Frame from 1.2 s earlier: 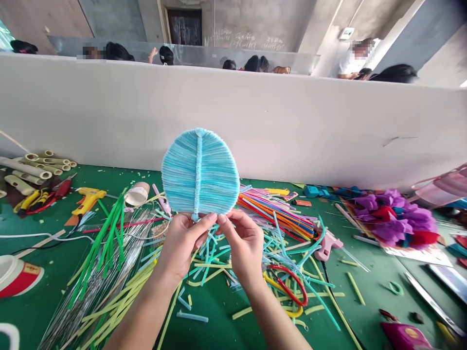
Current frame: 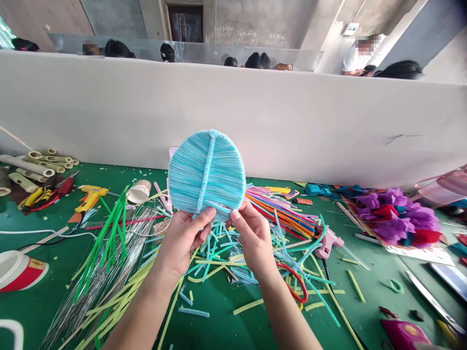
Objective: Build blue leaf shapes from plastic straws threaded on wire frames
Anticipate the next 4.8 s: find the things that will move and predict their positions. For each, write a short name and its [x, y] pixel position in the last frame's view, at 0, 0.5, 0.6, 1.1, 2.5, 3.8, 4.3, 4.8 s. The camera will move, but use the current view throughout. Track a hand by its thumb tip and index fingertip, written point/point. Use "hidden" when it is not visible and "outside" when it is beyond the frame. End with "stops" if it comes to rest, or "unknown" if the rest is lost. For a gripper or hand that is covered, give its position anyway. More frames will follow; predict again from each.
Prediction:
blue woven leaf on wire frame: [207, 175] [205, 177] [206, 178] [211, 180] [234, 193] [223, 190] [217, 187] [219, 188]
left hand: [217, 207]/[209, 222] [218, 206]/[211, 211] [216, 205]/[210, 209] [216, 205]/[209, 227] [228, 217]/[225, 222] [221, 208]/[218, 210] [216, 206]/[212, 206] [218, 208]/[215, 213]
right hand: [234, 210]/[229, 215] [236, 207]/[233, 214] [234, 208]/[231, 216] [245, 202]/[240, 202] [238, 209]/[234, 205] [257, 197]/[248, 201] stops

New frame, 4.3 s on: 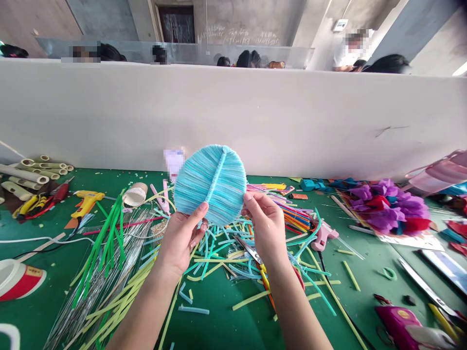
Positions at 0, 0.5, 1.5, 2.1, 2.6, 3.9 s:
blue woven leaf on wire frame: [211, 186] [212, 187] [201, 179] [211, 184] [244, 197] [244, 196]
left hand: [210, 204]/[207, 205] [212, 206]/[210, 211] [199, 198]/[197, 205] [192, 200]/[203, 203] [228, 222]/[228, 220] [221, 214]/[219, 215]
right hand: [248, 194]/[243, 199] [249, 193]/[242, 196] [234, 198]/[226, 206] [226, 203]/[221, 198] [250, 195]/[252, 192] [244, 200]/[249, 190]

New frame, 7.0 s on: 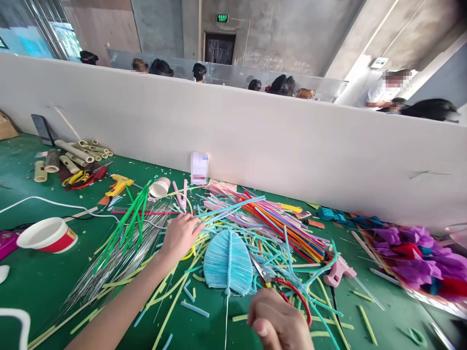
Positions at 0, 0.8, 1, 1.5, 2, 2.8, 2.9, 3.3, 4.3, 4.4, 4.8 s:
long light blue straw: hidden hidden [242, 283] [280, 308] [350, 344] outside outside [342, 340] [284, 306] [292, 308] [295, 308]
left hand: [202, 225]/[201, 225] [203, 253]/[213, 249] [218, 284]/[229, 283] [212, 308]/[219, 308] [229, 314]/[226, 316] [218, 301]/[217, 320] [223, 314]/[220, 332] [212, 316]/[207, 329] [208, 287]/[212, 294] [207, 285]/[210, 294] [221, 281]/[217, 291]

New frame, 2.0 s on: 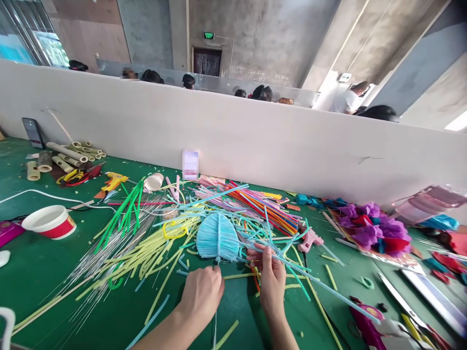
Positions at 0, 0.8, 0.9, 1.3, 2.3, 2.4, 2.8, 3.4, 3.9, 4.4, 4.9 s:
long light blue straw: [310, 277] [323, 293] [317, 276] [303, 272] [264, 262] [270, 263] [272, 262] [254, 273] [266, 270] [254, 251] [258, 267]
left hand: [220, 277]/[218, 280] [209, 259]/[209, 278] [214, 273]/[212, 290] [205, 276]/[201, 288] [201, 258]/[205, 264] [200, 257]/[203, 264] [213, 255]/[209, 263] [205, 260]/[213, 254] [194, 249]/[205, 248] [192, 252]/[198, 245] [190, 251]/[195, 253]
right hand: [268, 246]/[255, 245] [290, 254]/[273, 247] [278, 253]/[261, 254] [254, 257]/[240, 262] [236, 256]/[231, 265] [236, 257]/[231, 266] [236, 257]/[229, 268] [228, 261]/[222, 259] [219, 259]/[220, 262] [214, 258]/[214, 260] [214, 259]/[214, 260]

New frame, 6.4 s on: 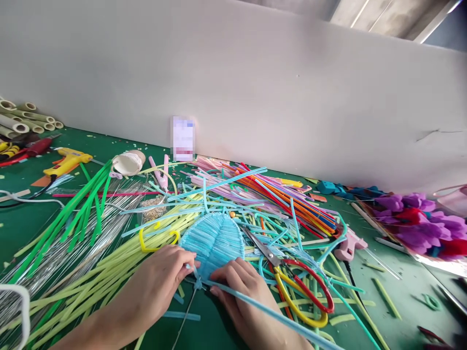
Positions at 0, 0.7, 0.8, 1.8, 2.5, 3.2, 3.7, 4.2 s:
blue woven leaf on wire frame: [212, 246] [214, 251] [215, 251] [214, 247] [213, 249] [226, 249] [237, 242] [217, 304]
long light blue straw: [263, 309] [300, 334] [289, 301] [212, 221] [156, 246] [115, 288] [163, 316] outside
left hand: [187, 266]/[194, 267] [201, 282]/[206, 285] [201, 278]/[205, 282] [210, 279]/[206, 284] [209, 275]/[211, 278] [195, 278]/[193, 279] [184, 260]/[189, 233] [262, 280]/[260, 211]
right hand: [213, 285]/[213, 285] [224, 295]/[222, 299] [223, 294]/[221, 296] [217, 281]/[207, 276] [219, 272]/[219, 278] [265, 263]/[264, 269] [281, 252]/[276, 259] [278, 230]/[263, 232]

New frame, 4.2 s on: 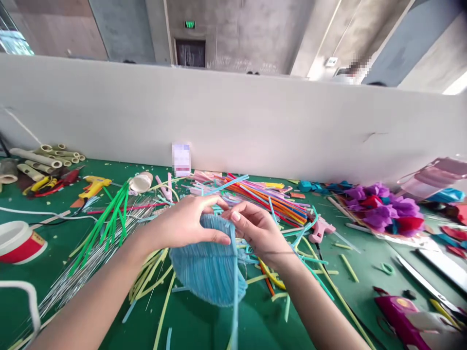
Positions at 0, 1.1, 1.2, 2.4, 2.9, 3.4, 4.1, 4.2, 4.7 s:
blue woven leaf on wire frame: [208, 262] [214, 217] [214, 217] [220, 208] [205, 197] [215, 200] [212, 201] [213, 202] [217, 208]
long light blue straw: [236, 282] hidden hidden [249, 228] [239, 186] [213, 201] [214, 200] [220, 198] [228, 206]
left hand: [230, 241]/[231, 205] [224, 190]/[221, 181] [223, 189]/[219, 180] [217, 184]/[207, 178] [200, 176]/[189, 172] [209, 179]/[199, 174] [208, 178]/[199, 174] [208, 179]/[199, 175] [204, 178]/[195, 177]
right hand: [234, 211]/[231, 216] [238, 192]/[222, 180] [239, 193]/[222, 182] [245, 184]/[248, 179] [257, 194]/[254, 197] [231, 202]/[221, 200] [233, 200]/[220, 195] [240, 195]/[225, 186] [254, 182]/[240, 180]

